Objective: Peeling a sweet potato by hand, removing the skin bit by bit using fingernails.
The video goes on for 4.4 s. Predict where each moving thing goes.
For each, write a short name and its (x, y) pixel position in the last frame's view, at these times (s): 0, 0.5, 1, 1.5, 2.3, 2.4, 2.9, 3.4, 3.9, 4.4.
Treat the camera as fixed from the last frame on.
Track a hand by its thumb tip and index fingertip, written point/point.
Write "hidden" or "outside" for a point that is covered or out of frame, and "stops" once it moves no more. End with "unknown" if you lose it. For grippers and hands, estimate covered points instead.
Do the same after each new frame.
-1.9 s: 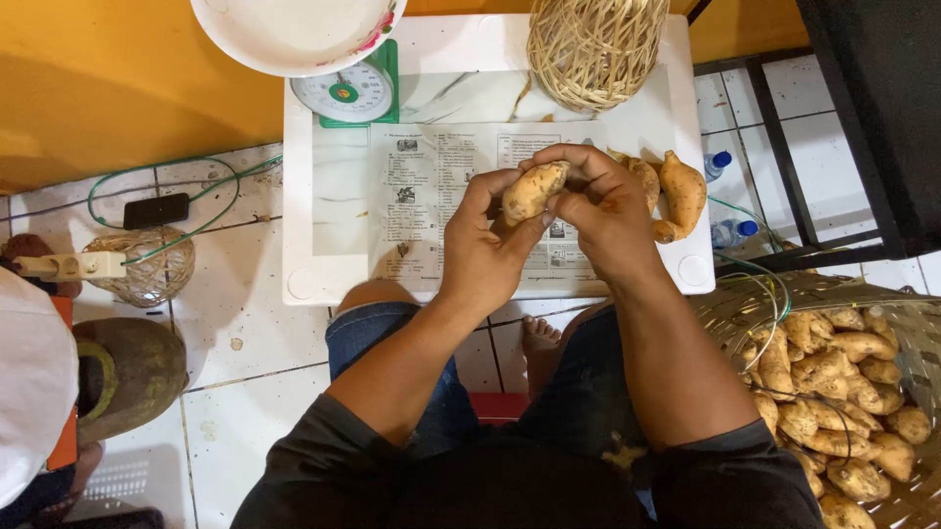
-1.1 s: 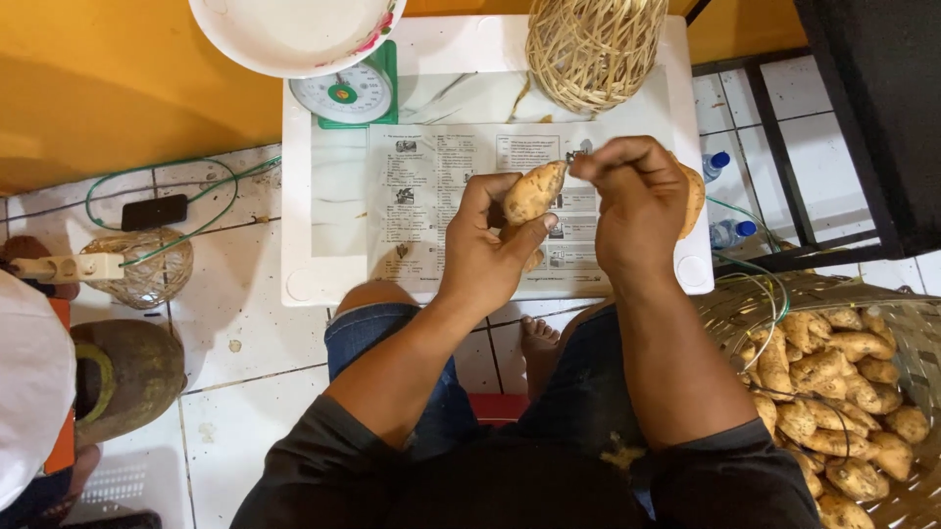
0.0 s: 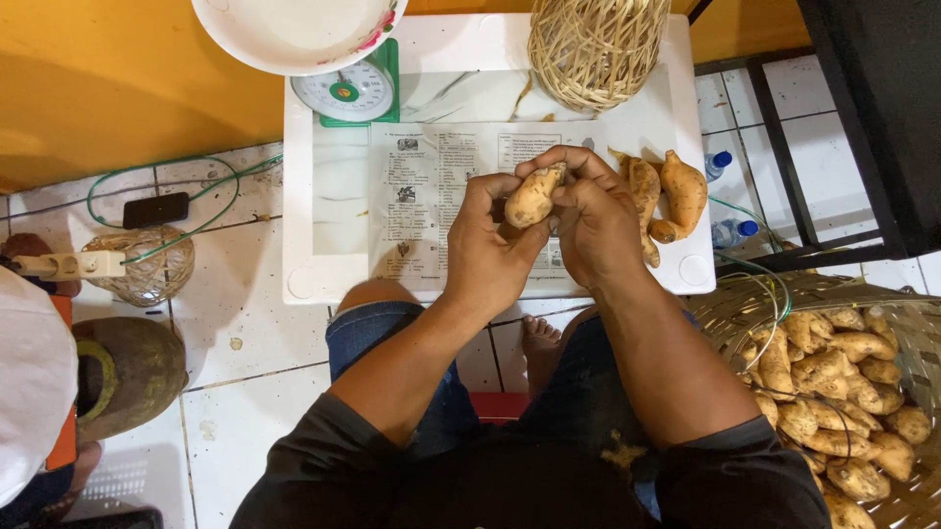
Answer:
long curved sweet potato: (531, 203) (527, 201) (530, 206) (530, 210) (529, 209) (526, 208) (527, 201) (528, 206) (536, 211) (525, 222)
left hand: (551, 220)/(514, 188) (552, 221)/(508, 189) (555, 223)/(514, 194) (554, 227)/(509, 198) (553, 227)/(510, 198) (552, 228)/(509, 198) (547, 218)/(507, 186) (551, 222)/(517, 187) (558, 229)/(524, 193) (548, 214)/(524, 167)
right hand: (555, 198)/(542, 161) (548, 200)/(533, 150) (557, 193)/(540, 166) (556, 198)/(532, 157) (573, 157)/(530, 155) (566, 159)/(530, 149) (628, 149)/(604, 150) (555, 202)/(536, 165) (563, 169)/(548, 173) (601, 147)/(596, 180)

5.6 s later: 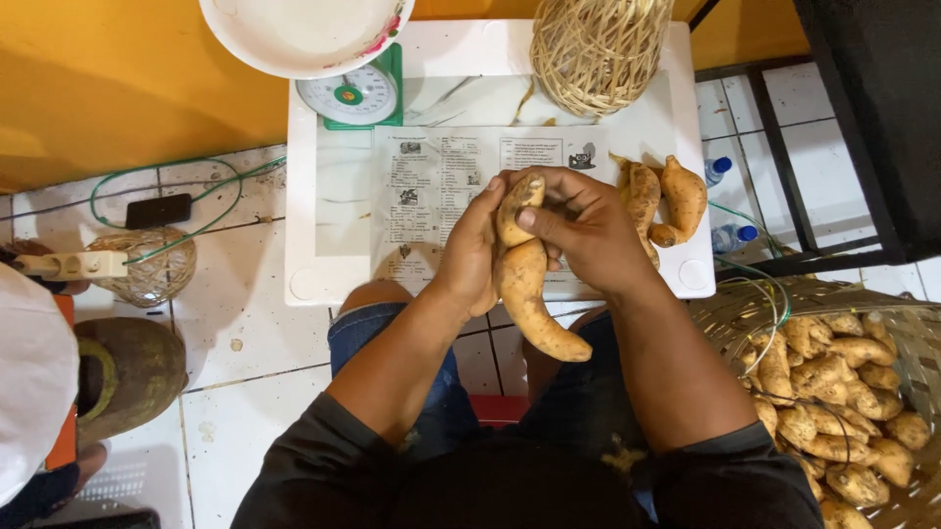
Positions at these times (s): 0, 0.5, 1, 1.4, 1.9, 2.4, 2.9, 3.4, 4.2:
long curved sweet potato: (522, 267) (533, 256) (541, 251) (532, 241) (533, 247) (534, 248) (532, 246) (531, 247) (535, 238)
left hand: (499, 179)/(544, 183) (517, 195)/(555, 214) (535, 202)/(557, 207) (517, 193)/(543, 197) (520, 197)/(546, 202) (530, 201)/(548, 205) (527, 203)/(544, 208) (531, 208)/(544, 210) (542, 213)/(546, 214)
right hand: (519, 215)/(516, 184) (553, 198)/(534, 157) (559, 192)/(537, 168) (594, 161)/(569, 131) (557, 201)/(538, 154) (560, 204)/(543, 161) (557, 209)/(542, 165) (567, 201)/(545, 164) (568, 208)/(544, 166)

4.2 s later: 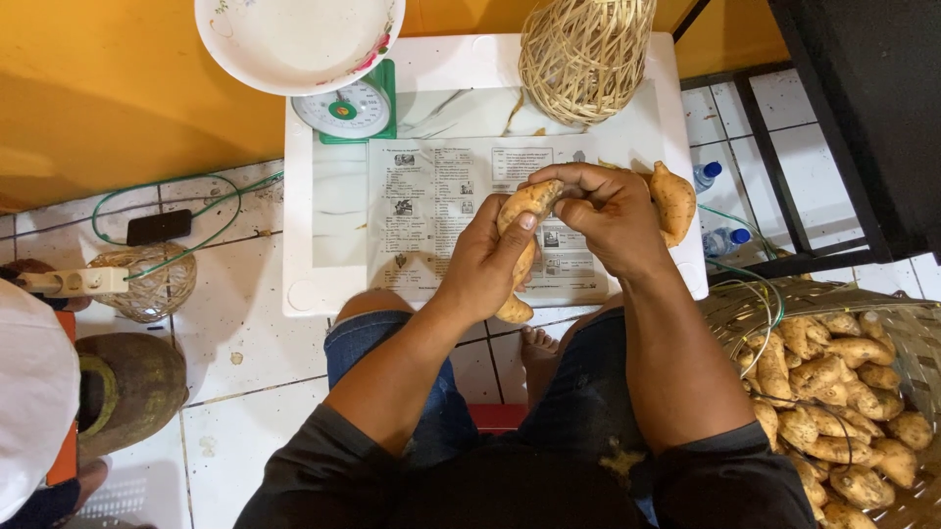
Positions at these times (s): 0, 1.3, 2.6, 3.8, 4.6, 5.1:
long curved sweet potato: (523, 242) (525, 220) (521, 211) (522, 217) stops
left hand: (529, 218)/(534, 219) (549, 235)/(523, 210) (546, 225)/(515, 201) (549, 230)/(517, 207) stops

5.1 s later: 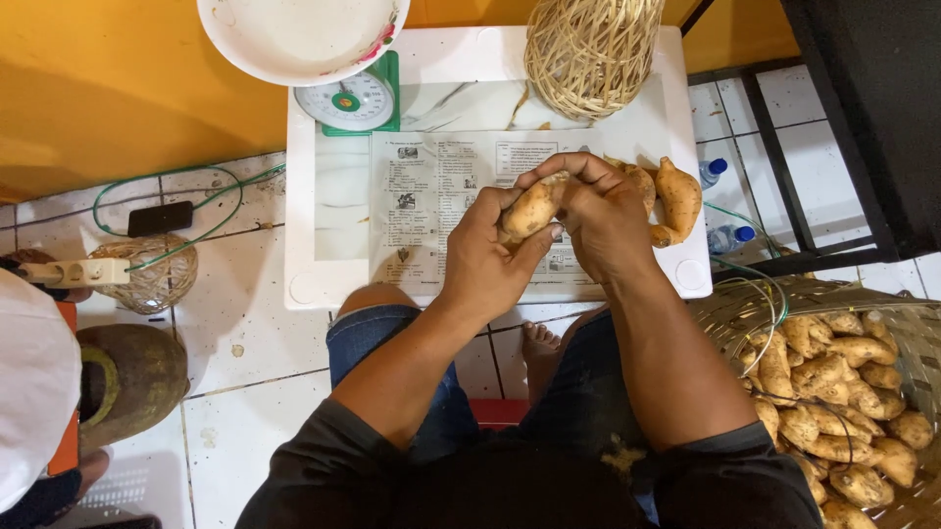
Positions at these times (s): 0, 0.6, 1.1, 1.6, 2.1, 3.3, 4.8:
left hand: (557, 229)/(524, 207) (553, 230)/(519, 204) (558, 231)/(524, 203) (558, 225)/(522, 197) (541, 224)/(513, 201) stops
right hand: (553, 195)/(539, 167) (557, 206)/(538, 170) (555, 172)/(552, 173) (578, 173)/(566, 141) (552, 205)/(533, 167) (553, 206)/(537, 169) (544, 214)/(532, 175)

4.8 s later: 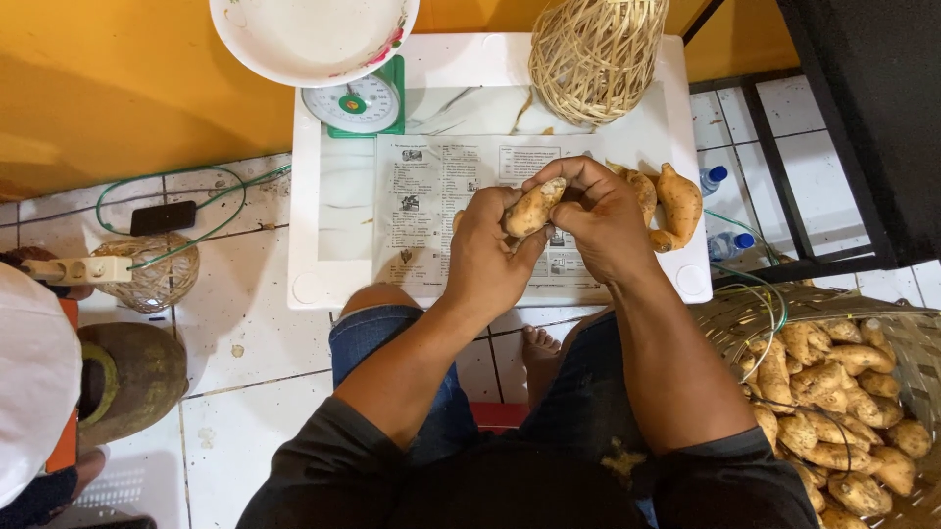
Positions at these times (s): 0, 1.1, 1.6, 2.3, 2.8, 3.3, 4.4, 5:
long curved sweet potato: (528, 213) (531, 216) (533, 216) (529, 218) (530, 225) (530, 223) (507, 228) (526, 217)
right hand: (548, 216)/(537, 178) (544, 189)/(537, 170) (552, 218)/(538, 178) (549, 221)/(529, 165) (555, 202)/(541, 176) (557, 216)/(536, 172) (558, 215)/(543, 186) (546, 209)/(530, 162)

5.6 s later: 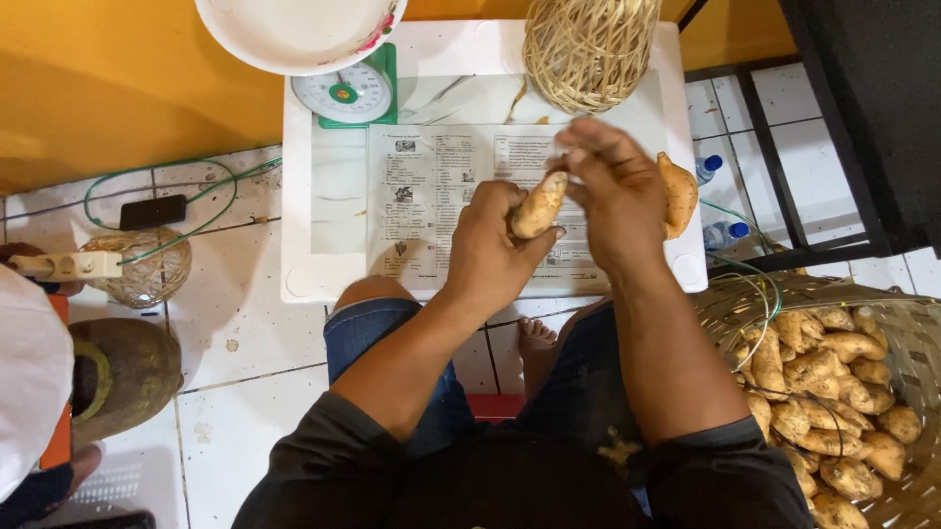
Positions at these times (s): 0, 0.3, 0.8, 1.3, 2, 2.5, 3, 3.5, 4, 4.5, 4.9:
long curved sweet potato: (535, 210) (529, 203) (527, 202) (529, 205) (524, 210) (526, 209) (523, 193) (530, 222) (545, 238) (531, 228) (527, 206)
left hand: (551, 231)/(519, 201) (558, 225)/(522, 197) (544, 220)/(526, 180) (536, 223)/(528, 188) (529, 226)/(527, 191) (535, 221)/(525, 189) (543, 213)/(505, 161) (537, 211)/(514, 173) (548, 220)/(531, 182) (542, 219)/(508, 155) (550, 221)/(507, 174)
right hand: (573, 152)/(575, 129) (588, 157)/(581, 145) (556, 200)/(541, 165) (555, 199)/(539, 171) (555, 204)/(536, 176) (550, 179)/(537, 170) (577, 156)/(565, 142) (563, 173)/(534, 136) (583, 137)/(550, 158) (556, 160)/(536, 147) (549, 163)/(540, 138)

